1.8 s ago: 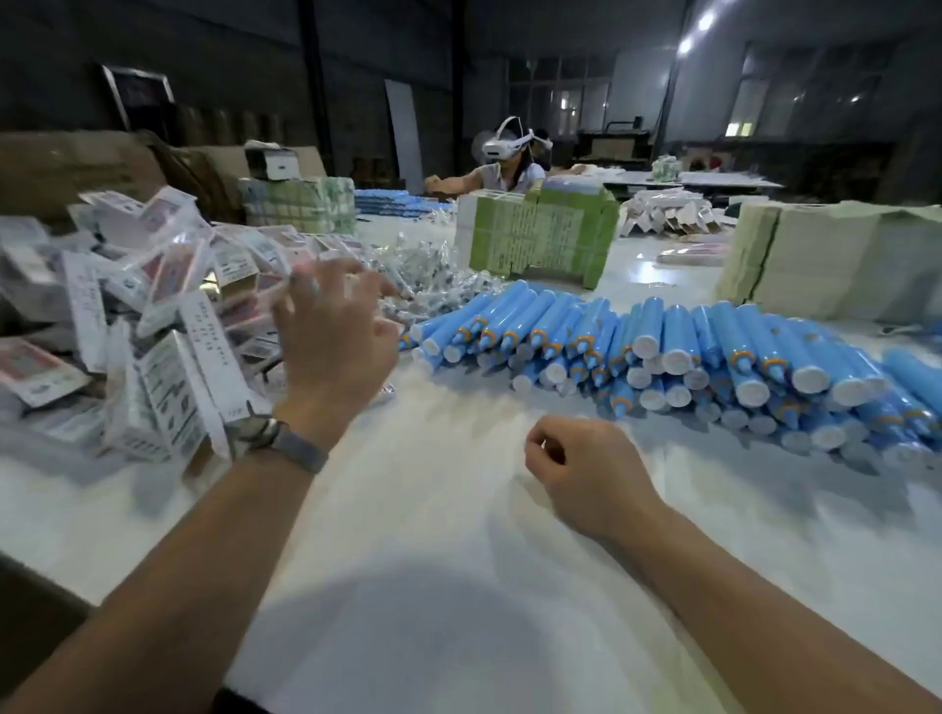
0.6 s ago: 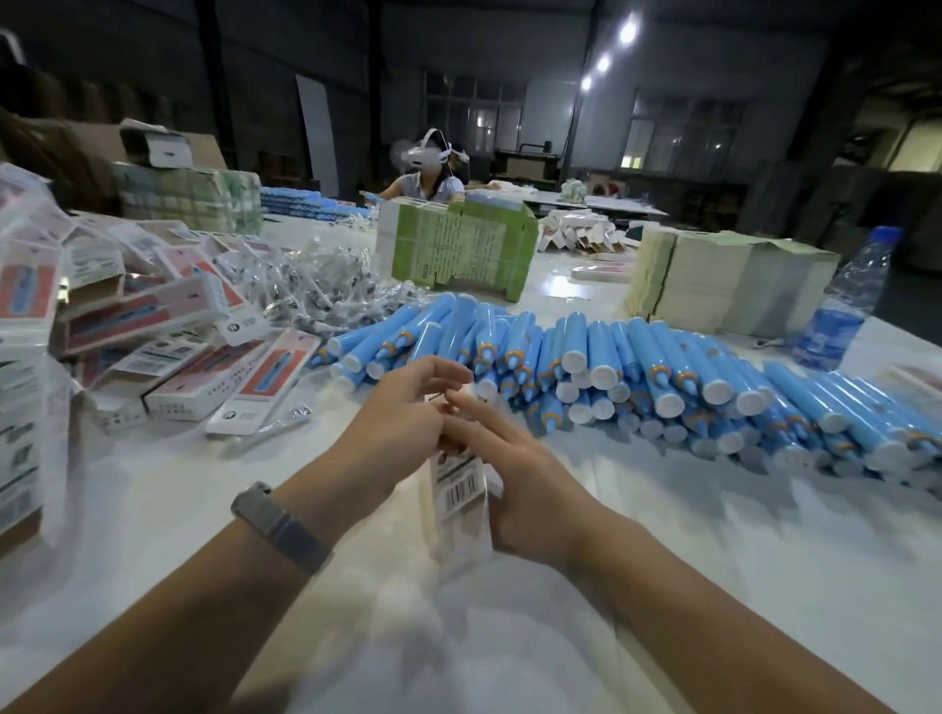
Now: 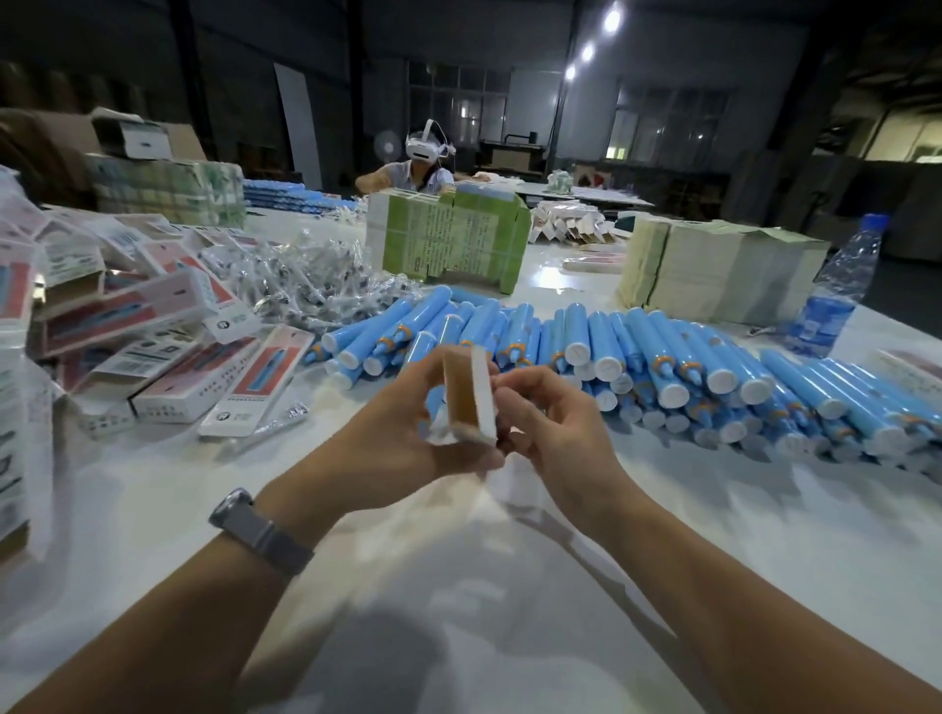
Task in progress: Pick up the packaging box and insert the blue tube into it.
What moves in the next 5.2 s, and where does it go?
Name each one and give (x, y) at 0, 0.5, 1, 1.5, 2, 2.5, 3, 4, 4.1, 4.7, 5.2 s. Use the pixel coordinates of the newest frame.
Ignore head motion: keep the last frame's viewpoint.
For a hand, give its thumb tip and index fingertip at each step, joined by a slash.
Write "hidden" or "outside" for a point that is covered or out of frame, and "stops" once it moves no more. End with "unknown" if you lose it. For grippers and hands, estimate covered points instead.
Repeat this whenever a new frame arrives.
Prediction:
white and pink packaging box: (468, 397) (401, 358) (387, 344) (428, 365) (368, 329) (227, 259) (252, 270) (404, 357) (403, 359) (403, 433) (415, 447)
blue tube with orange ring: hidden hidden (563, 231) (487, 268) hidden hidden hidden hidden hidden hidden hidden
small part in clear wrapper: (271, 428) (271, 428) (271, 428) (271, 428) (271, 428) (310, 378) (354, 320) hidden hidden hidden hidden
left hand: (509, 457)/(499, 368) (441, 376)/(397, 341) (417, 363)/(362, 315) (436, 367)/(422, 313) (375, 333)/(350, 312) (250, 267)/(186, 231) (267, 274)/(216, 238) (438, 371)/(384, 316) (434, 360)/(367, 289) (389, 343)/(402, 328) (420, 363)/(400, 309)
right hand: (490, 398)/(490, 395) (480, 354)/(469, 339) (624, 162)/(654, 146) (500, 213)/(564, 174) (403, 321)/(396, 287) (274, 427)/(271, 396) (382, 327)/(352, 268) (437, 335)/(422, 329) (430, 330)/(425, 277) (437, 355)/(433, 336) (423, 329)/(425, 327)

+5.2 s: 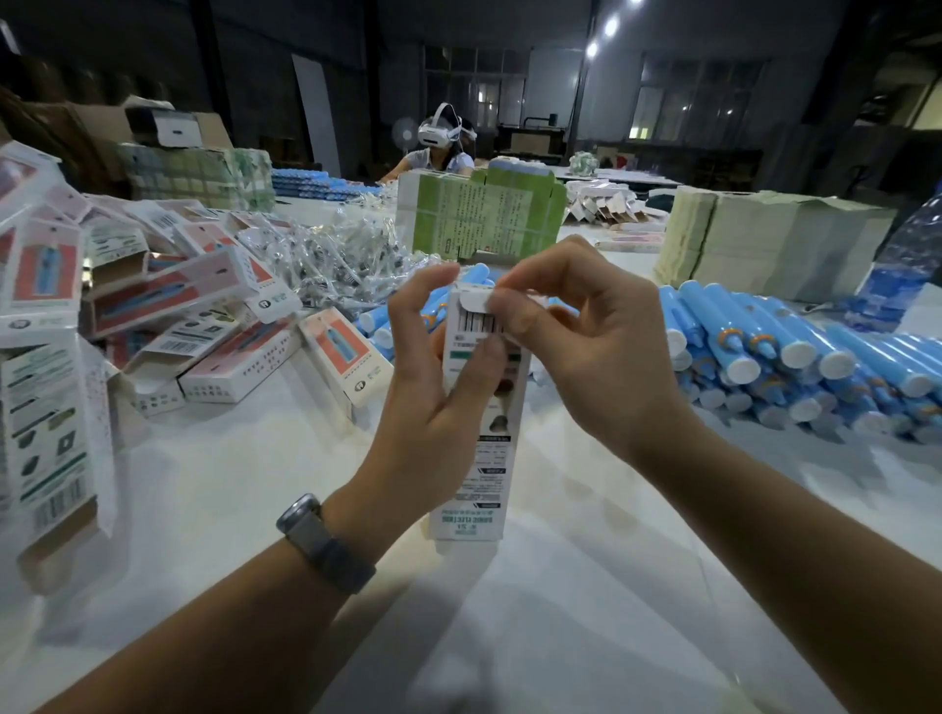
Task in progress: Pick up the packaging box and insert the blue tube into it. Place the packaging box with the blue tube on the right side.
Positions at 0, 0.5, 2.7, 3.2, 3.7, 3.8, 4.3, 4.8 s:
white and pink packaging box: (483, 420) (490, 409) hidden outside hidden hidden hidden hidden
white and pink packaging box: (47, 439) (47, 439) hidden hidden hidden hidden (451, 365) (454, 372)
left hand: (484, 332)/(465, 273) (550, 410)/(489, 255) unknown
right hand: (491, 293)/(496, 290) (497, 271)/(502, 276) unknown

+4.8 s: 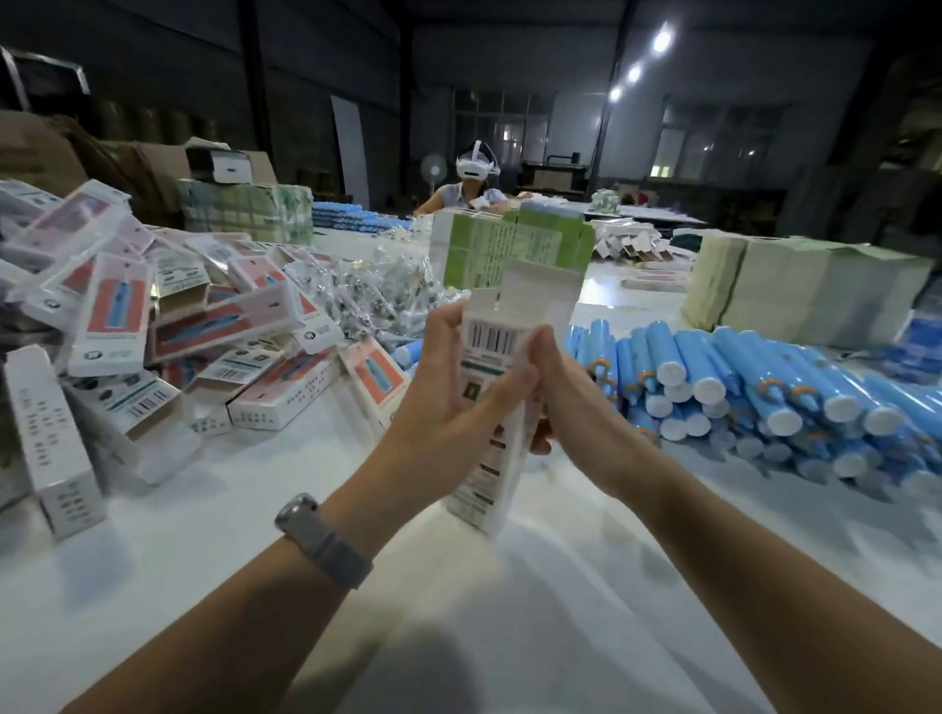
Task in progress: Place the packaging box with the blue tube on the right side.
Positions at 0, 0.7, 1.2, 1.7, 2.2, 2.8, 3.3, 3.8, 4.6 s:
white and pink packaging box: (493, 412) (435, 397) (419, 378) (427, 366) (446, 375) (398, 340) (334, 313) (330, 317) (389, 331)
blue tube with orange ring: (472, 446) (472, 446) (470, 401) (552, 229) (459, 287) hidden hidden hidden hidden
left hand: (526, 357)/(491, 315) (464, 360)/(450, 326) (453, 341)/(425, 306) (466, 364)/(438, 335) (490, 379)/(460, 350) (420, 347)/(385, 329) (363, 316)/(315, 290) (360, 318)/(316, 299) (423, 343)/(388, 331)
right hand: (538, 323)/(465, 357) (496, 384)/(468, 368) (463, 407)/(449, 385) (583, 171)/(657, 104) (457, 268)/(498, 206) (474, 326)/(466, 302) (389, 322)/(382, 311) (397, 331)/(390, 336) (464, 357)/(468, 374)

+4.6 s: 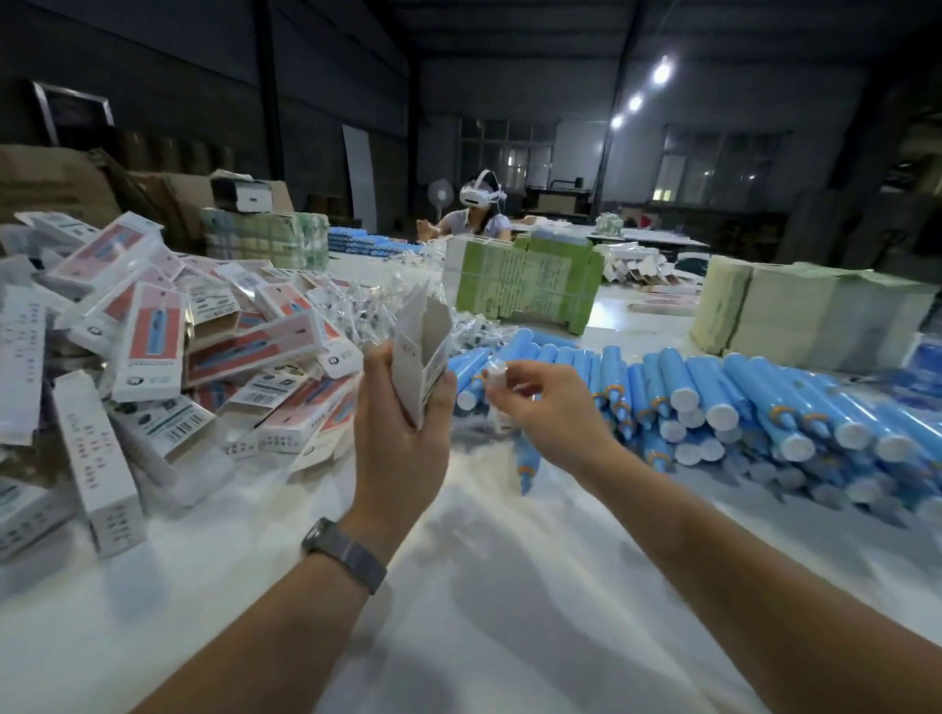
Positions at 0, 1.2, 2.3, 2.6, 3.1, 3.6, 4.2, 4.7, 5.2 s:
white and pink packaging box: (419, 361) (483, 437) (499, 464) (495, 467) (502, 471) (504, 467) (505, 466) (501, 473) (499, 472)
small part in clear wrapper: (503, 412) (566, 507) stops
left hand: (450, 372)/(419, 361) (493, 399)/(486, 372) (490, 384)/(495, 356) (483, 384)/(488, 349) (489, 386)/(495, 357) (496, 392)/(494, 339) (493, 392)/(493, 342) (491, 387)/(499, 369) (481, 383)/(494, 361)
right hand: (485, 384)/(489, 400) (495, 370)/(502, 313) (506, 378)/(518, 368) (502, 377)/(543, 327) (505, 372)/(504, 363) (511, 358)/(503, 362) (514, 351)/(506, 356) (509, 363)/(522, 351) (509, 373)/(514, 364)

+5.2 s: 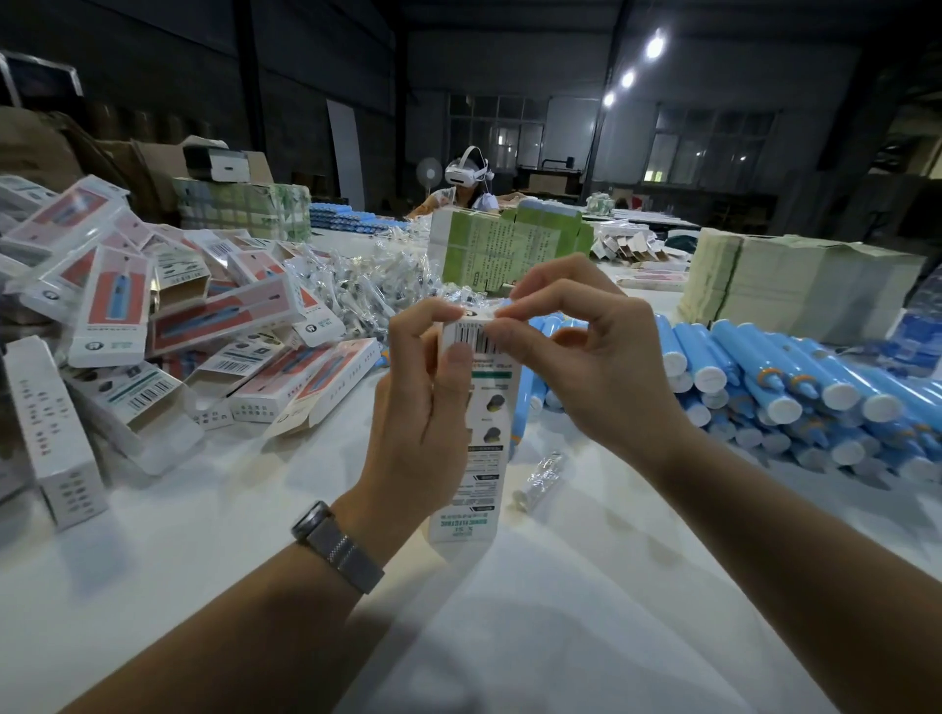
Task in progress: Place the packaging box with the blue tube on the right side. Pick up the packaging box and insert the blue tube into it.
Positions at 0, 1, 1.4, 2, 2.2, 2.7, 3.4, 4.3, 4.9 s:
white and pink packaging box: (328, 384) (328, 384) (328, 384) (328, 384) (334, 360) (397, 255) (524, 356) (440, 362) (456, 355)
blue tube with orange ring: (523, 405) (523, 405) (523, 405) (523, 405) (523, 405) (523, 405) (523, 405) (523, 405) (556, 272)

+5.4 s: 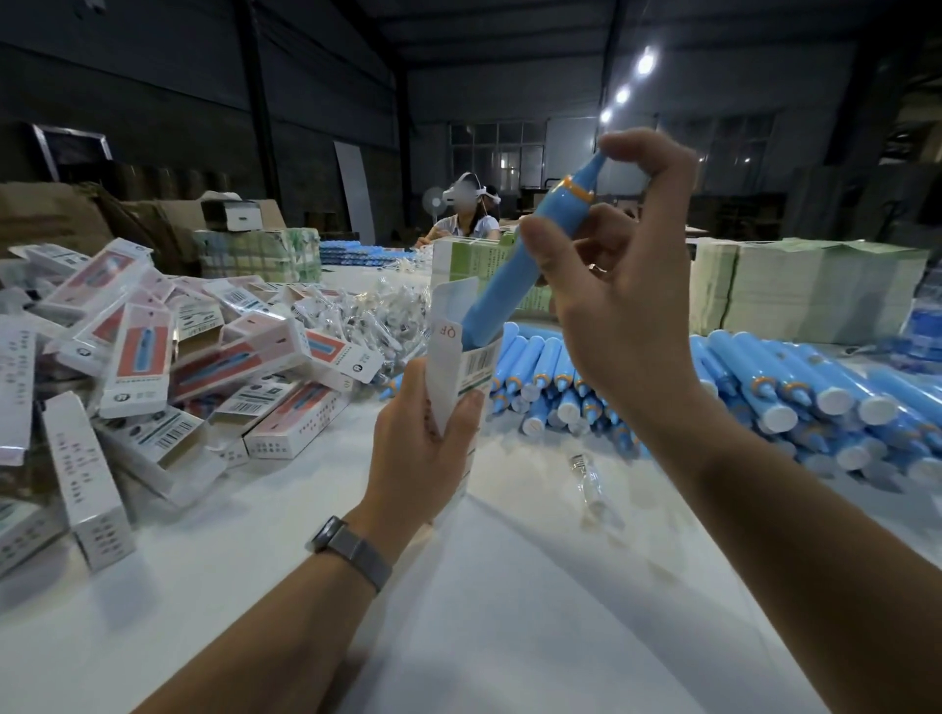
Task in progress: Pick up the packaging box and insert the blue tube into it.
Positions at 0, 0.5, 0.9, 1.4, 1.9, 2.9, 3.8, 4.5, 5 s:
white and pink packaging box: (459, 380) (464, 379) (463, 371) (462, 377) (456, 374) (476, 375) (482, 398) (480, 427) (477, 436)
small part in clear wrapper: (587, 483) (587, 483) (587, 483) (588, 481) (533, 281) (502, 300) hidden hidden hidden
left hand: (479, 390)/(459, 381) (491, 397)/(463, 390) (477, 390)/(453, 376) (475, 394)/(452, 378) (471, 393)/(447, 386) (494, 402)/(462, 390) (484, 390)/(454, 322) (478, 388)/(457, 338) (476, 388)/(452, 334)
right hand: (528, 220)/(597, 160) (458, 312)/(480, 298) (505, 336)/(529, 361) (553, 457)/(568, 443) (526, 275)/(549, 224) (512, 304)/(501, 273) (481, 350)/(517, 297) (478, 355)/(489, 333) (475, 354)/(482, 300)

